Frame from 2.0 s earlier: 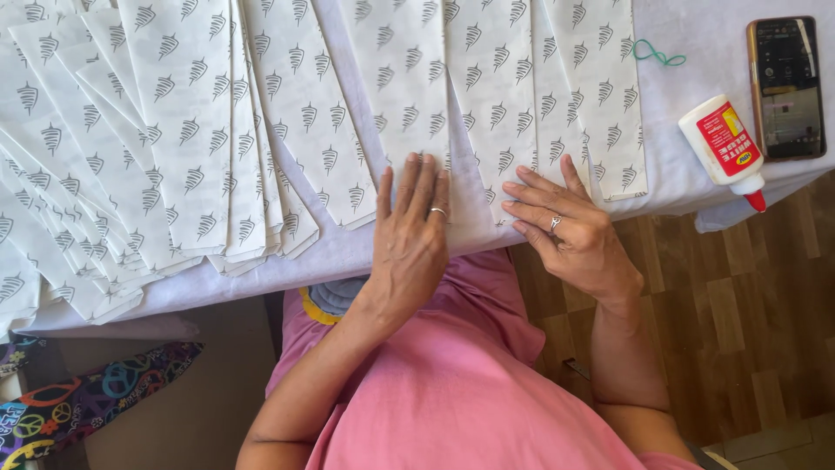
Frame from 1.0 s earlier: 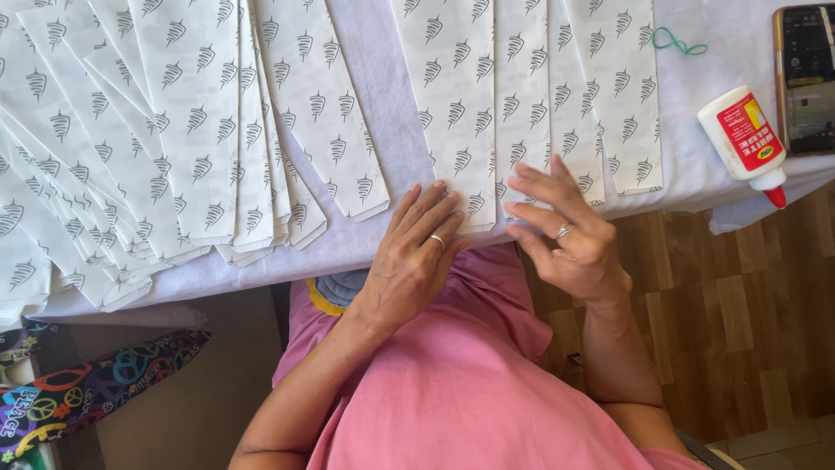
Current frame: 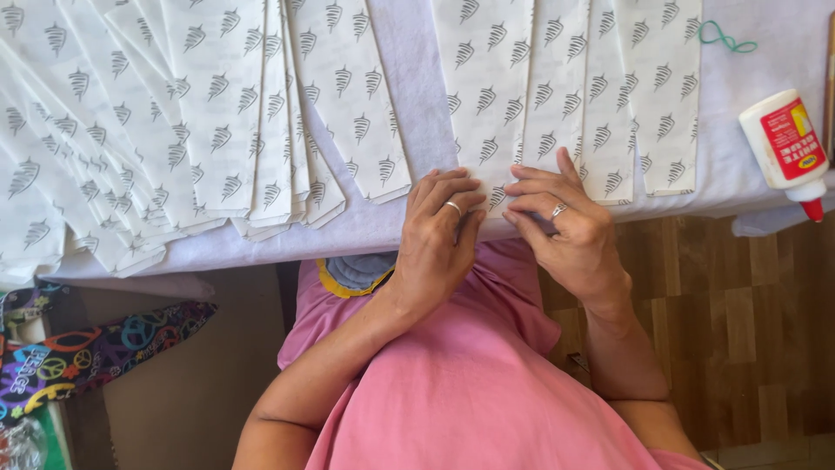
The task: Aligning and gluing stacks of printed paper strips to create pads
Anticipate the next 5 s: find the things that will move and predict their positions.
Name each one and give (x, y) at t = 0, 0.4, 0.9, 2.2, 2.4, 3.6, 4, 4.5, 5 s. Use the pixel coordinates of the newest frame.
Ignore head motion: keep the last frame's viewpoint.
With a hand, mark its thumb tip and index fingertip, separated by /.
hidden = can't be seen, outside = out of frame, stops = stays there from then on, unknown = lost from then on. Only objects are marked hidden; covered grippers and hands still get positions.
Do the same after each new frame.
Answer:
white printed paper strip: (350, 91) (336, 88) (408, 95) (401, 101) stops
white printed paper strip: (221, 98) (221, 98) (221, 98) (221, 98) (221, 98) (225, 107) (318, 100) (332, 117) (330, 121)
left hand: (485, 207)/(483, 200) (422, 191)/(388, 150) (477, 226)/(448, 177) (427, 212)/(428, 205) (408, 209)/(423, 199) (255, 157)/(256, 125) (361, 185)/(346, 144) (373, 233)/(359, 213) (352, 241)/(351, 233)
right hand: (502, 208)/(511, 207) (507, 212)/(496, 198) (505, 211)/(490, 194) (438, 213)/(448, 213) (439, 216)/(448, 216) (440, 219)/(448, 219) (443, 219)/(434, 209) (426, 224)/(415, 214) (371, 239)/(377, 232)

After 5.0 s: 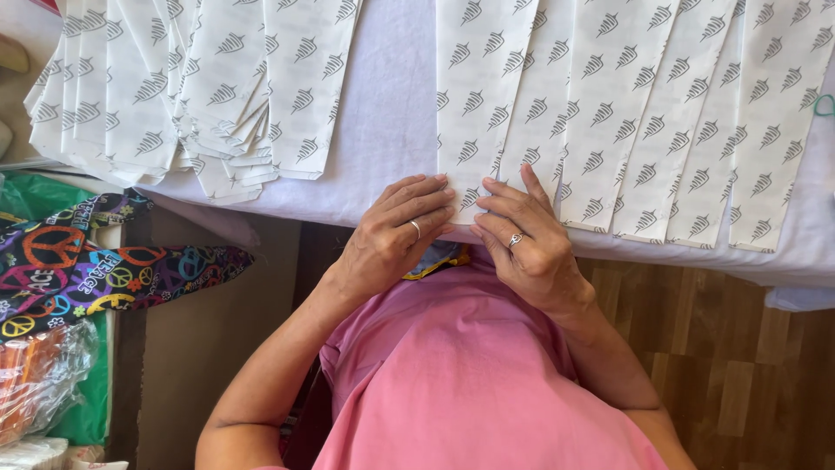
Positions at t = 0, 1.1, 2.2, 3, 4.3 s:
white printed paper strip: (308, 78) (381, 45) (410, 67) (415, 78) (428, 87)
white printed paper strip: hidden (299, 45) (299, 45) (299, 45) (338, 68)
left hand: (454, 222)/(454, 214) (392, 181)/(394, 136) (393, 215)/(397, 201) (370, 188)/(388, 181) (373, 220)/(347, 168)
right hand: (468, 224)/(476, 219) (473, 217)/(466, 199) (402, 220)/(411, 208) (409, 205)/(417, 202) (411, 210)/(400, 187)

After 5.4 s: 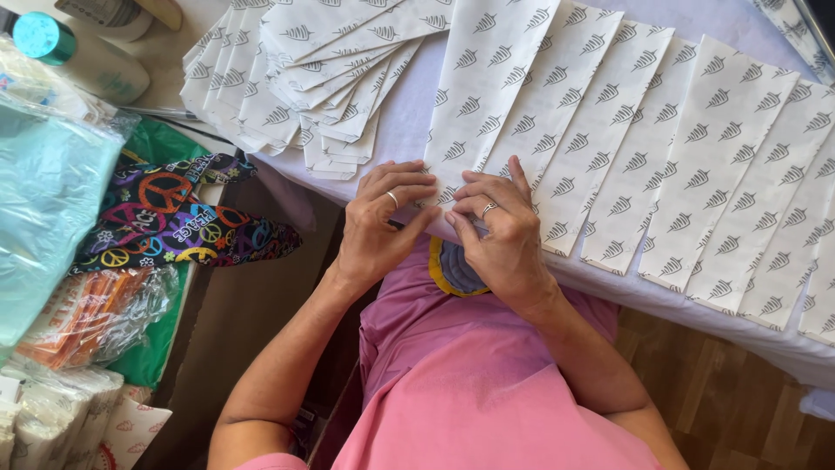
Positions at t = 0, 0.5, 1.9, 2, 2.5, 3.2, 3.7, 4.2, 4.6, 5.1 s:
white printed paper strip: (355, 21) outside (417, 69) (419, 68) (415, 75) stops
left hand: (438, 202)/(437, 191) (392, 102)/(403, 8) (397, 147)/(424, 131) (397, 149)/(425, 132) (381, 188)/(382, 179) (373, 178)/(374, 175) (373, 178)/(375, 173) (348, 149)/(360, 145) (321, 101)/(304, 38) (559, 137)/(574, 117)
right hand: (445, 209)/(457, 211) (449, 213)/(455, 215) (445, 214)/(445, 204) (445, 214)/(444, 203) (399, 207)/(404, 195) (388, 191)/(397, 191) (386, 194)/(395, 187) (390, 194)/(395, 189) (402, 190)/(396, 188) (757, 295)/(785, 279)

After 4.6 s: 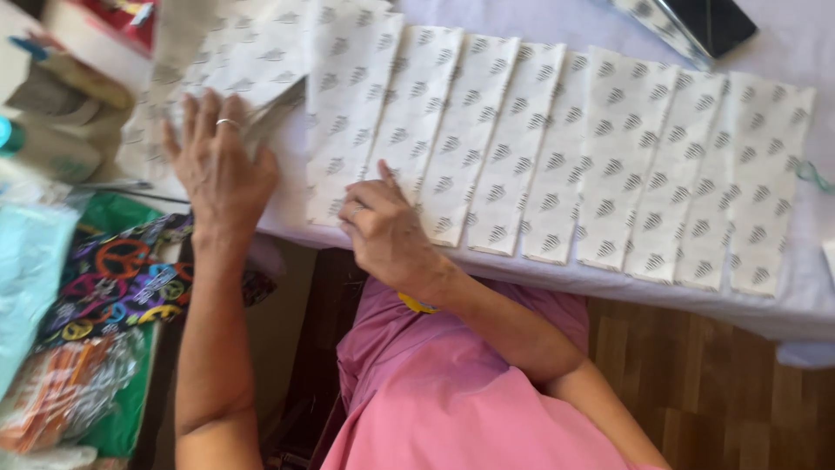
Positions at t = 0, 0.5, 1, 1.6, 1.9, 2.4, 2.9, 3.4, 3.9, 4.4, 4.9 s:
white glue bottle with red nozzle: (830, 258) (830, 258) outside outside outside outside outside outside (793, 318) (799, 326) (757, 310)
left hand: (262, 153)/(238, 102) (467, 153)/(472, 134) (728, 267)/(744, 272) (734, 299)/(733, 274) (726, 307)/(736, 273) (749, 291)/(749, 272) (731, 274)/(740, 274) (714, 258)/(710, 258) (671, 299)/(683, 266) (686, 290)/(689, 265) (687, 264)/(691, 267)
right hand: (347, 221)/(339, 220) (674, 263)/(691, 245) outside outside outside outside outside outside (785, 318)/(818, 321) (786, 324)/(818, 331) (751, 311)/(781, 313)

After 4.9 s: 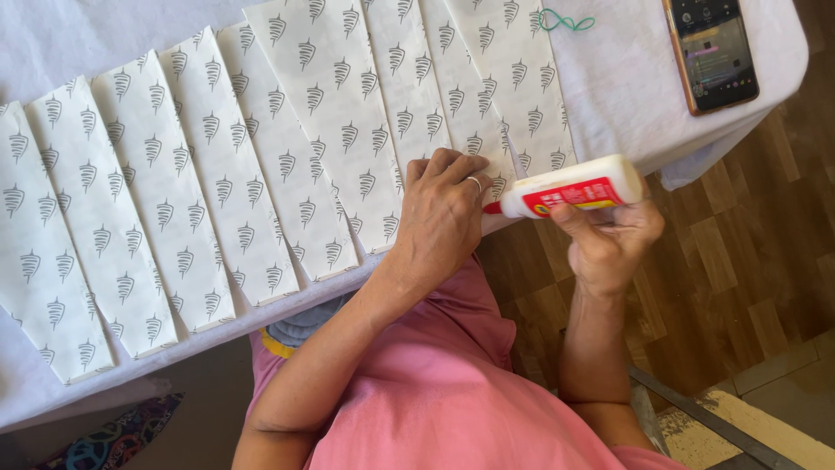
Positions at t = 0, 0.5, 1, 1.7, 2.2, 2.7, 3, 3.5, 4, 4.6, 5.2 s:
white glue bottle with red nozzle: (571, 191) (605, 187) (515, 204) (509, 207) (575, 189) (485, 204) (442, 219) (467, 212) (502, 203) (407, 228) (439, 219)
left hand: (477, 189)/(488, 187) (446, 196)/(443, 199) (440, 252)/(431, 216) (425, 215)/(434, 216) (397, 221)/(413, 212) (388, 264)/(382, 235) (386, 268)/(380, 235) (365, 238)/(380, 236) (353, 253)/(376, 236) (329, 295)/(313, 261) (324, 279)/(314, 259)
right hand: (559, 202)/(589, 186) (598, 201)/(629, 172) (505, 226)/(538, 194) (501, 226)/(538, 191) (571, 205)/(597, 174) (477, 227)/(506, 192) (437, 240)/(465, 204) (460, 234)/(492, 200) (495, 218)/(518, 187) (404, 251)/(426, 215) (434, 240)/(464, 206)

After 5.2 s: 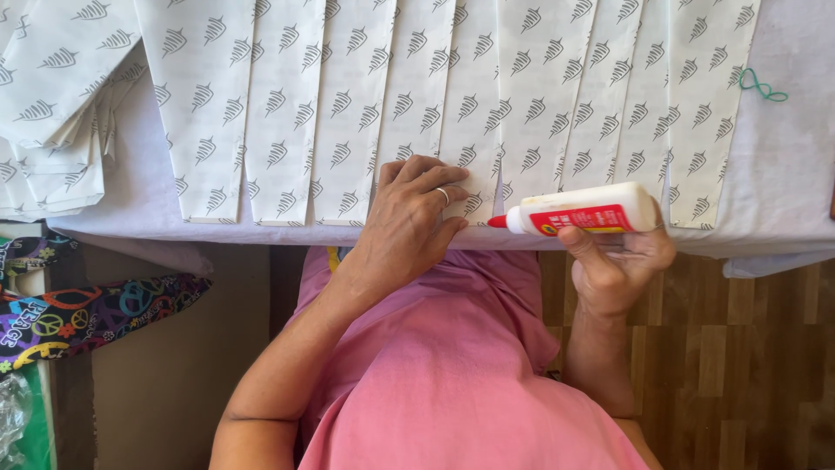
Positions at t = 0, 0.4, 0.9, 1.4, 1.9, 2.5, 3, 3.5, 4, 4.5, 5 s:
white glue bottle with red nozzle: (581, 213) (556, 209) (533, 201) (453, 198) (489, 200) (528, 196) (404, 189) (448, 187) (417, 193) (387, 182) (300, 187)
left hand: (463, 222)/(465, 200) (450, 195)/(464, 202) (405, 214)/(404, 200) (395, 240)/(401, 200) (396, 213)/(403, 201) (342, 187)/(365, 190) (325, 244)/(329, 201) (332, 222)/(333, 199) (306, 205)/(329, 198) (262, 216)/(254, 205) (256, 239)/(249, 205)
right hand: (569, 230)/(611, 210) (541, 226)/(584, 202) (519, 222)/(562, 193) (446, 220)/(480, 191) (478, 222)/(512, 195) (513, 215)/(553, 185) (396, 214)/(426, 180) (439, 211)/(472, 179) (411, 217)/(441, 185) (383, 209)/(414, 173) (299, 212)/(321, 176)

